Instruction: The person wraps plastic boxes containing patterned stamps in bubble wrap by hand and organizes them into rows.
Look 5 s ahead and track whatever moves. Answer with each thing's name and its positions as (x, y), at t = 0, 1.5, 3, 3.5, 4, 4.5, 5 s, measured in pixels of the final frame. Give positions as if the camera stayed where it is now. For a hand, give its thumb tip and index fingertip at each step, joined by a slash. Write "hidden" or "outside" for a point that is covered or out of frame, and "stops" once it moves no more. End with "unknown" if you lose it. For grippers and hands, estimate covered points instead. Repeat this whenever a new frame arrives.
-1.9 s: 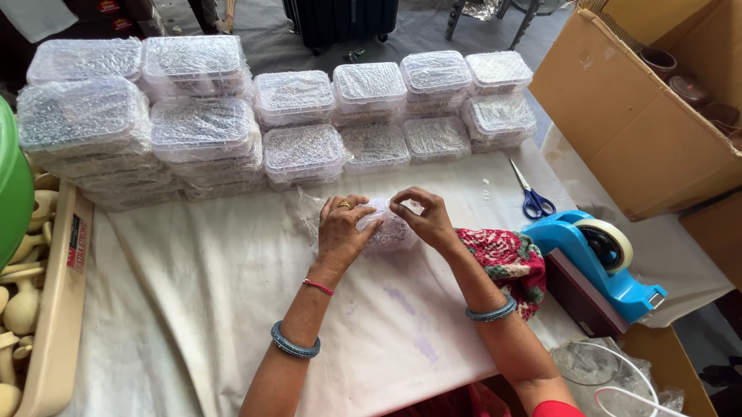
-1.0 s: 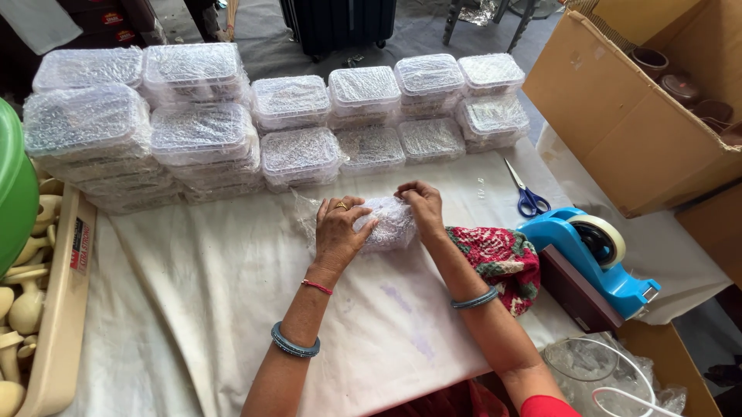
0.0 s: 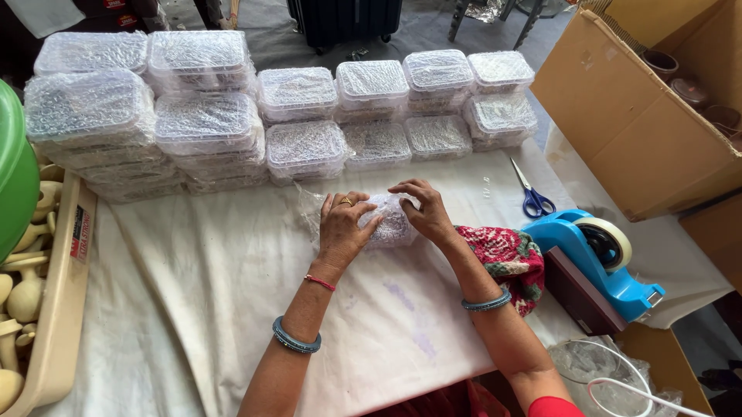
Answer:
bubble-wrapped clear plastic box: (376, 221) (375, 219) (362, 227) stops
left hand: (383, 219)/(375, 209) (381, 218)/(373, 208) (355, 198)/(352, 199) (354, 202)/(350, 198) (377, 254)/(372, 226) (366, 245)/(362, 224) (369, 246)/(357, 226)
right hand: (401, 201)/(391, 190) (413, 181)/(423, 178) (374, 214)/(379, 202) (371, 209)/(371, 204) (374, 209)/(376, 205) (373, 224)/(368, 218) (389, 221)/(380, 227)

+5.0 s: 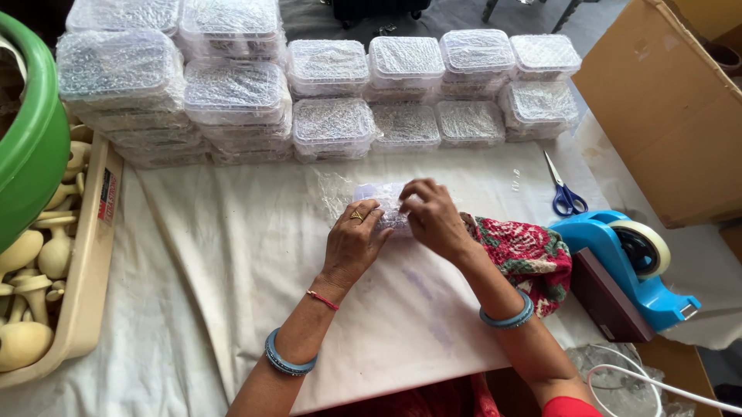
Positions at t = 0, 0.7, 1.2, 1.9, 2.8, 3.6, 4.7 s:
bubble-wrapped clear plastic box: (381, 211) (372, 208) (374, 209) (380, 211) (379, 212) (389, 224) (409, 235)
left hand: (390, 232)/(380, 210) (353, 207)/(336, 179) (363, 207)/(338, 177) (379, 221)/(373, 199) (349, 211)/(321, 184) (356, 223)/(328, 175) (376, 230)/(382, 202)
right hand: (413, 209)/(403, 213) (380, 198)/(382, 189) (387, 192)/(388, 189) (388, 195)/(384, 190) (377, 189)/(380, 179) (373, 202)/(369, 194) (403, 213)/(399, 207)

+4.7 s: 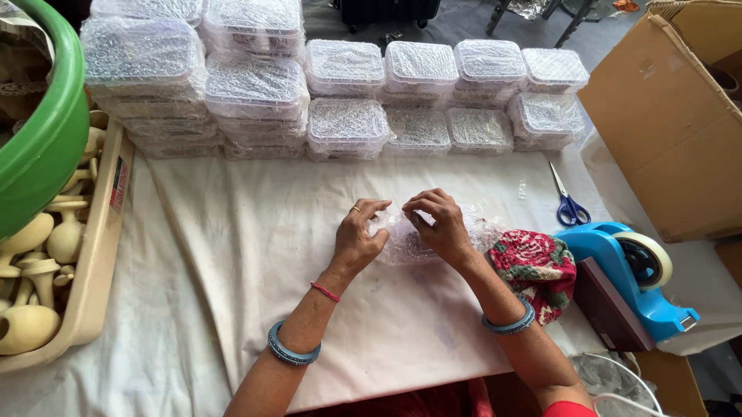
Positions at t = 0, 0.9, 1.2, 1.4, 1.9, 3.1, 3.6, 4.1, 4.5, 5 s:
bubble-wrapped clear plastic box: (414, 236) (412, 243) (412, 243) (413, 241) (417, 241) (438, 224) (440, 227) (405, 207) (405, 212) (411, 217)
left hand: (382, 230)/(389, 202) (387, 228)/(391, 222) (385, 227)/(390, 224) (385, 225)/(389, 225) (385, 236)/(393, 231) (413, 235)/(382, 194) (400, 226)/(390, 192) (391, 182)/(375, 136) (401, 212)/(392, 178) (410, 203)/(406, 188)
right hand: (409, 214)/(406, 209) (412, 222)/(408, 217) (423, 233)/(406, 229) (432, 242)/(411, 242) (425, 227)/(420, 231) (429, 215)/(423, 194) (434, 230)/(441, 187) (397, 228)/(422, 197) (402, 229)/(422, 205) (439, 202)/(426, 185)

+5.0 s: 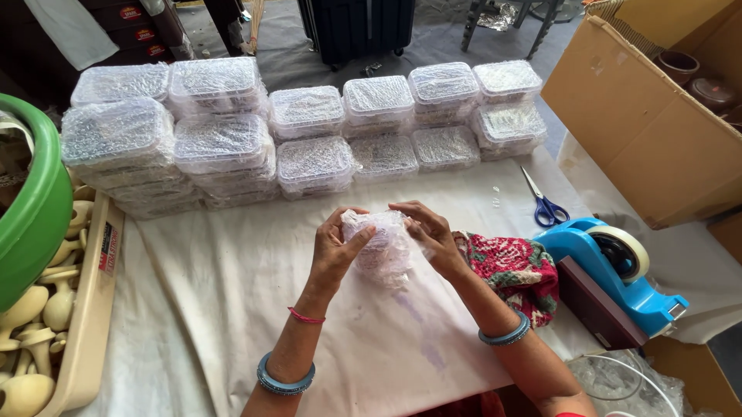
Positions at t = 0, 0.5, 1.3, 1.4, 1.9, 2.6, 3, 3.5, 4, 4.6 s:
left hand: (374, 230)/(369, 215) (383, 239)/(379, 222) (384, 248)/(380, 218) (374, 250)/(371, 214) (371, 247)/(378, 232) (375, 250)/(386, 240) (377, 248)/(380, 242) (381, 246)/(376, 237) (382, 249)/(377, 213) (388, 249)/(380, 228)
right hand: (404, 224)/(391, 208) (392, 235)/(393, 216) (399, 239)/(394, 228) (407, 235)/(400, 224) (400, 236)/(396, 228) (404, 243)/(395, 244) (393, 247)/(392, 240) (388, 248)/(386, 217) (389, 249)/(391, 217) (390, 254)/(393, 220)

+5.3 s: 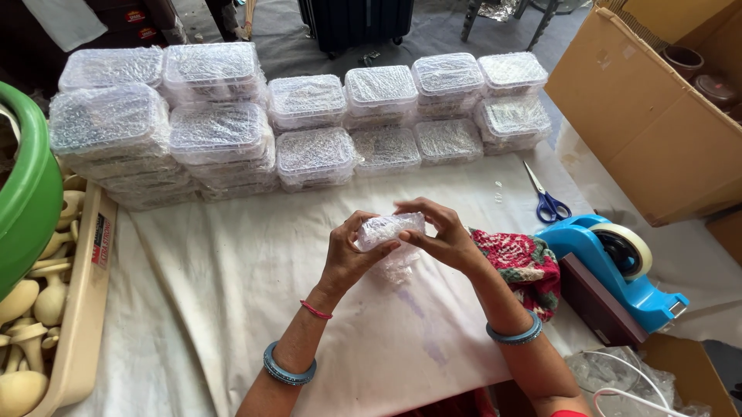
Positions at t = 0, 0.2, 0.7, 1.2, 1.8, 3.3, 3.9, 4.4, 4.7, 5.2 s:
bubble-wrapped clear plastic box: (391, 241) (389, 240) (394, 240) (393, 240) (393, 239) (390, 240) (389, 235) (397, 231) (402, 225) (394, 228)
left hand: (398, 245)/(386, 220) (387, 241)/(373, 204) (372, 236)/(383, 222) (374, 247)/(380, 234) (384, 237)/(384, 226) (387, 237)/(373, 217) (386, 227)/(370, 209) (391, 228)/(381, 209) (390, 225)/(379, 207) (387, 229)/(373, 208)
right hand: (400, 235)/(396, 206) (400, 232)/(398, 209) (398, 234)/(396, 211) (399, 233)/(395, 211) (397, 233)/(395, 210) (390, 246)/(390, 212) (405, 224)/(396, 201) (408, 228)/(408, 199) (411, 224)/(422, 181) (685, 287)/(686, 280)

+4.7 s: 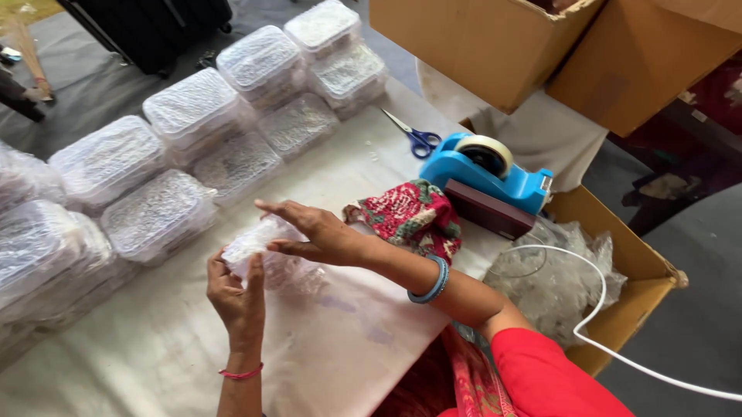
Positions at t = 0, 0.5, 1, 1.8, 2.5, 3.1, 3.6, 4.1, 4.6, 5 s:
bubble-wrapped clear plastic box: (267, 251) (262, 259) (261, 260) (258, 262) (250, 271) (261, 269) (266, 265) stops
strip of clear tape: hidden hidden hidden (549, 182) (538, 182) (413, 213) (276, 247) (270, 251) (282, 250) (269, 259)
left hand: (256, 258)/(238, 245) (252, 265)/(229, 251) (253, 266)/(229, 253) (249, 271)/(223, 260) (254, 271)/(228, 258) (266, 271)/(234, 262) (275, 265)/(241, 257) (281, 264)/(246, 257) stops
right hand: (272, 249)/(256, 201) (520, 168)/(519, 161) (522, 168)/(514, 165) (562, 182)/(560, 189) (543, 184)/(550, 182) (308, 318)/(317, 300) (280, 242)/(288, 240) (274, 237)/(269, 236) (294, 247)/(295, 238) (281, 253)/(264, 237)

